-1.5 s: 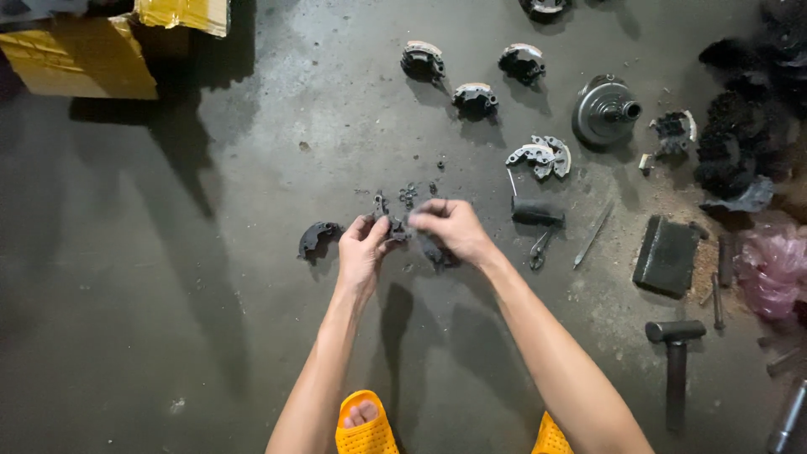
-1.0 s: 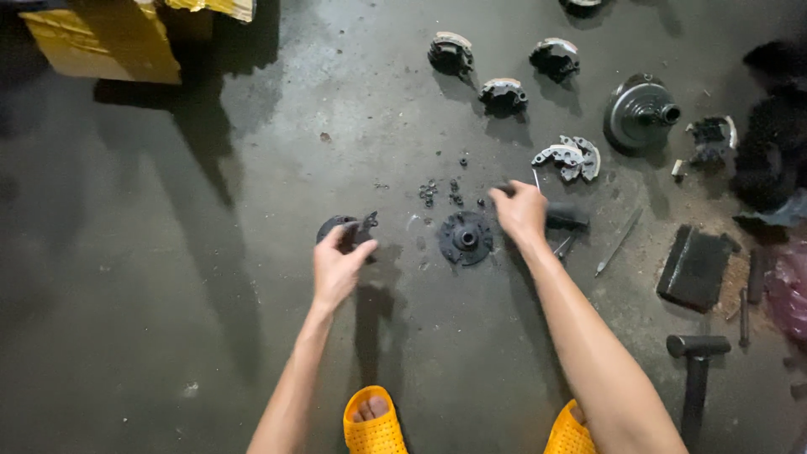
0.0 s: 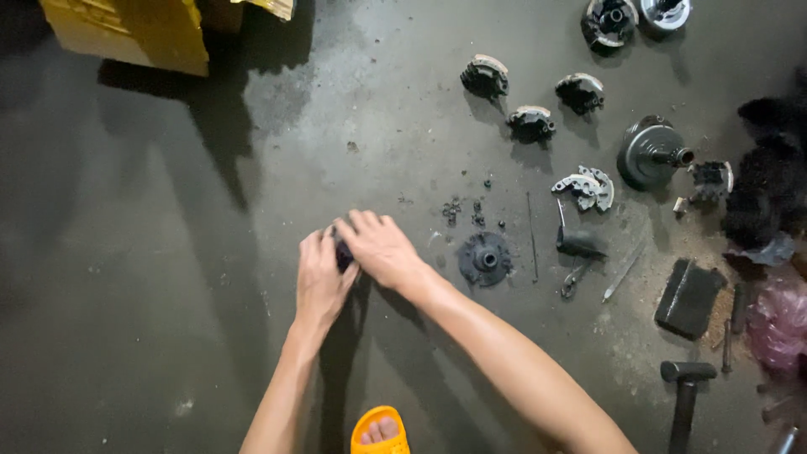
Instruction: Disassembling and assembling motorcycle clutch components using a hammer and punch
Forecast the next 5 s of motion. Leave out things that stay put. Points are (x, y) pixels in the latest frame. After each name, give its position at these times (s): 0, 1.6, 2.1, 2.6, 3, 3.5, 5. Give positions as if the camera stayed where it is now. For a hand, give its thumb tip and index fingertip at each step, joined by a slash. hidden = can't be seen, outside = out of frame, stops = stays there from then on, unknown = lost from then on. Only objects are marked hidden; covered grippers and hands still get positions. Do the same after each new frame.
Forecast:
round dark clutch base plate: (484, 260) (484, 260) (484, 260) (484, 260) (486, 273) (449, 271) (447, 273)
worn black clutch shoe: (343, 248) (806, 164) (764, 109) hidden hidden hidden hidden
stack of worn black clutch shoes: (340, 256) outside (764, 113) hidden hidden hidden hidden
small black rubber damper: (501, 224) (501, 224) (501, 224) (501, 224) (501, 224) (528, 233) hidden
right hand: (363, 250)/(341, 223) (780, 180)/(792, 164) (768, 126)/(770, 126) (789, 177)/(805, 161) (642, 357)/(642, 347) (529, 240)/(534, 228) (465, 271)/(472, 268)

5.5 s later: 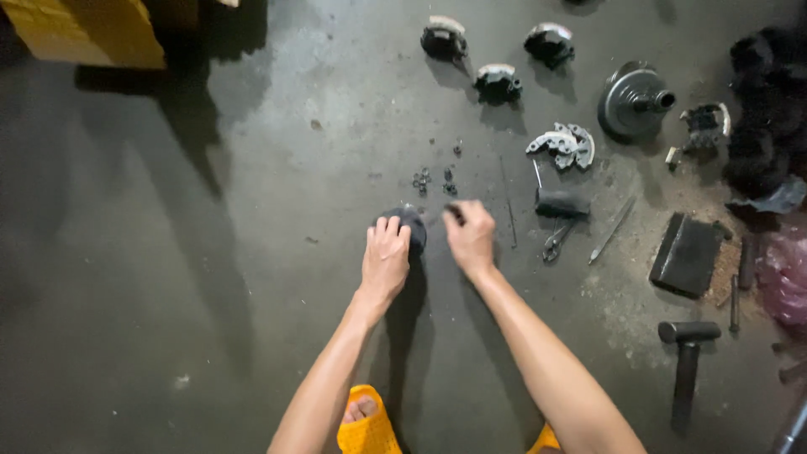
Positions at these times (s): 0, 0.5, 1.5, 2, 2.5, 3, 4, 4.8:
round dark clutch base plate: (402, 232) (403, 231) (403, 228) (402, 225) (402, 223) (404, 214) (399, 223) (398, 223)
left hand: (400, 241)/(404, 239) (405, 243)/(398, 233) (401, 235)/(398, 227) (406, 236)/(397, 228) (401, 229)/(397, 230) (408, 229)/(394, 212) stops
right hand: (447, 214)/(449, 209) (460, 205)/(464, 197) (422, 224)/(420, 212) (420, 228)/(427, 215) (421, 224)/(421, 211) (462, 151)/(467, 143) (412, 216)/(417, 211) (414, 223)/(417, 216)

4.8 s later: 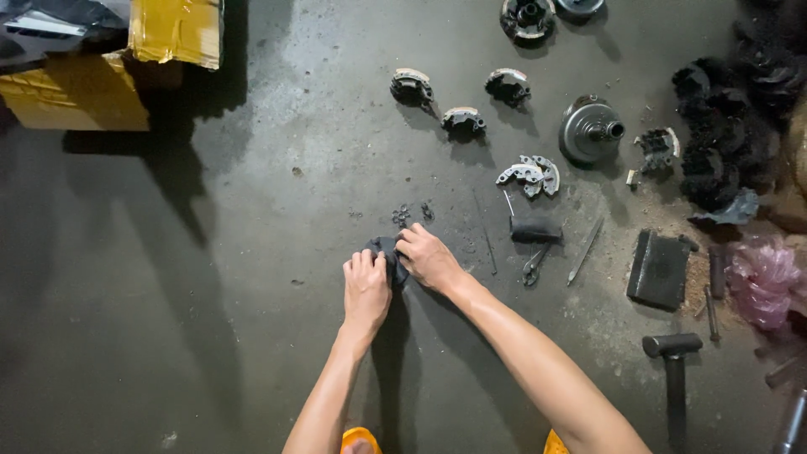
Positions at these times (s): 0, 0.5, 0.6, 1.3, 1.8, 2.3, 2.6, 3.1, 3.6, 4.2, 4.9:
clutch shoe with pale lining: (463, 119) (463, 119) (463, 119) (476, 145) (409, 278) (413, 265) (406, 271) hidden hidden (372, 270) (350, 262)
clutch shoe with pale lining: hidden hidden hidden (456, 117) (456, 117) (456, 117) (456, 117) (456, 117) (437, 147) (468, 149) (409, 262)
left hand: (381, 270)/(383, 256) (382, 270)/(381, 255) (388, 271)/(383, 254) (384, 266)/(383, 254) (404, 284)/(388, 291) (390, 267)/(380, 254) (390, 264)/(380, 261) (380, 261)/(379, 242) (379, 250)/(377, 240) (369, 270)/(366, 260) (389, 261)/(377, 257)
right hand: (401, 260)/(404, 253) (398, 254)/(397, 250) (415, 237)/(412, 232) (461, 153)/(472, 137) (404, 273)/(408, 271) (412, 278)/(413, 253) (402, 284)/(408, 258) (472, 148)/(477, 111) (449, 168)/(452, 160) (468, 151)/(481, 139) (419, 284)/(406, 245)

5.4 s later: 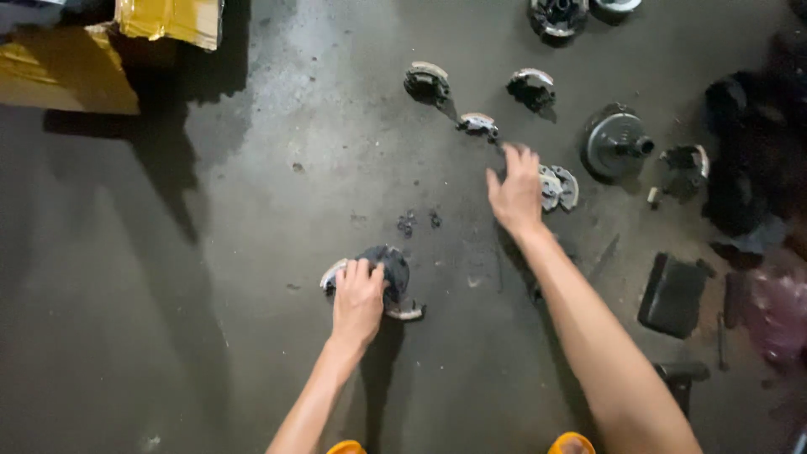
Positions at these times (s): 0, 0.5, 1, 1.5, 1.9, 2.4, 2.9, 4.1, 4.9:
round dark clutch base plate: (383, 271) (382, 269) (368, 280) (373, 278) (379, 286) (385, 298) (386, 278) (384, 274) (387, 282)
clutch shoe with pale lining: (334, 275) (335, 275) (325, 283) (326, 279) (342, 260) (338, 269) (375, 257) (380, 252) hidden
clutch shoe with pale lining: (403, 310) (407, 308) (391, 319) (397, 313) (378, 335) (383, 339) hidden hidden hidden
clutch shoe with pale lining: (477, 125) (457, 186) (395, 293) (397, 272) (404, 297) (402, 284) (425, 285) (404, 293) (408, 282)
left hand: (386, 285)/(380, 268) (384, 276)/(382, 263) (378, 298)/(372, 302) (373, 282)/(367, 280) (377, 296)/(373, 281) (375, 293)/(390, 259) (393, 285)/(363, 249) (379, 286)/(367, 242) (385, 297)/(368, 256)
right hand: (490, 171)/(500, 146) (462, 175)/(464, 174) (423, 269)/(415, 280) (400, 283)/(392, 257) (415, 314)/(401, 282) (436, 257)/(438, 243) (425, 284)/(431, 254) (410, 318)/(407, 280) (411, 264)/(408, 256)

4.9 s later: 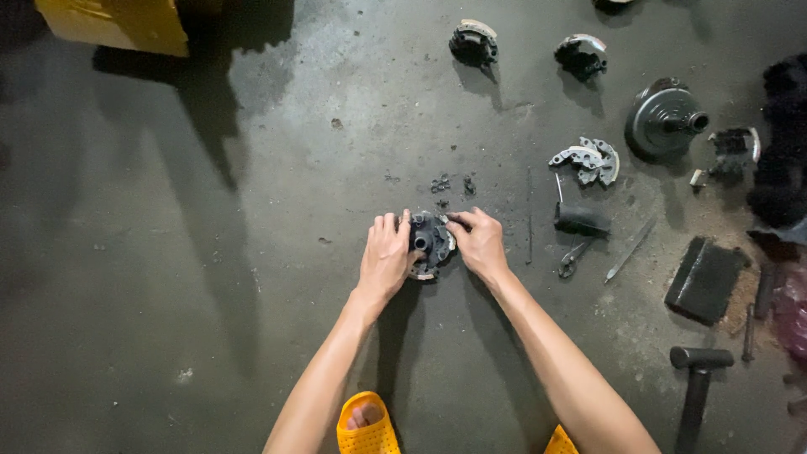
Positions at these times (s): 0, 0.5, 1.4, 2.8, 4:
round dark clutch base plate: (422, 242) (419, 246) (430, 254) (411, 257) (418, 280)
left hand: (419, 258)/(406, 214) (419, 258)/(404, 214) (443, 300)/(414, 223) (441, 306)/(405, 210) (432, 325)/(410, 225)
right hand: (448, 226)/(446, 218) (441, 226)/(435, 218) (463, 226)/(454, 220) (415, 290)/(425, 194) (445, 276)/(431, 186)

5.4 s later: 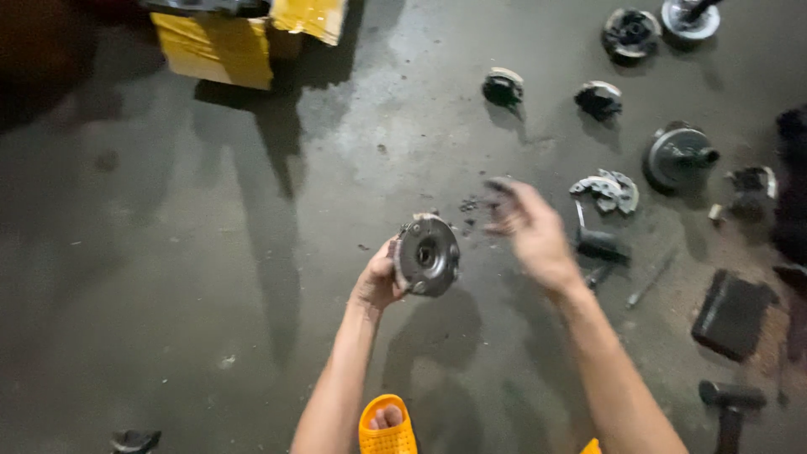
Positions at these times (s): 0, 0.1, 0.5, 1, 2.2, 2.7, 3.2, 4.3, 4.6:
round dark clutch base plate: (427, 256) (412, 267) (393, 282) (428, 264) (438, 245) (449, 251) stops
left hand: (434, 278)/(420, 221) (426, 277)/(417, 230) (381, 271)/(396, 265) (394, 228)/(434, 242) (455, 281)/(432, 214) (458, 276)/(463, 233) (449, 287)/(437, 231) (449, 283)/(431, 234) (450, 285)/(432, 238)
right hand: (502, 205)/(491, 181) (542, 182)/(525, 177) (510, 201)/(506, 196) (428, 310)/(417, 220) (507, 201)/(514, 173) (512, 214)/(514, 202) (489, 210)/(489, 202) (441, 229)/(449, 228) (492, 201)/(490, 194)

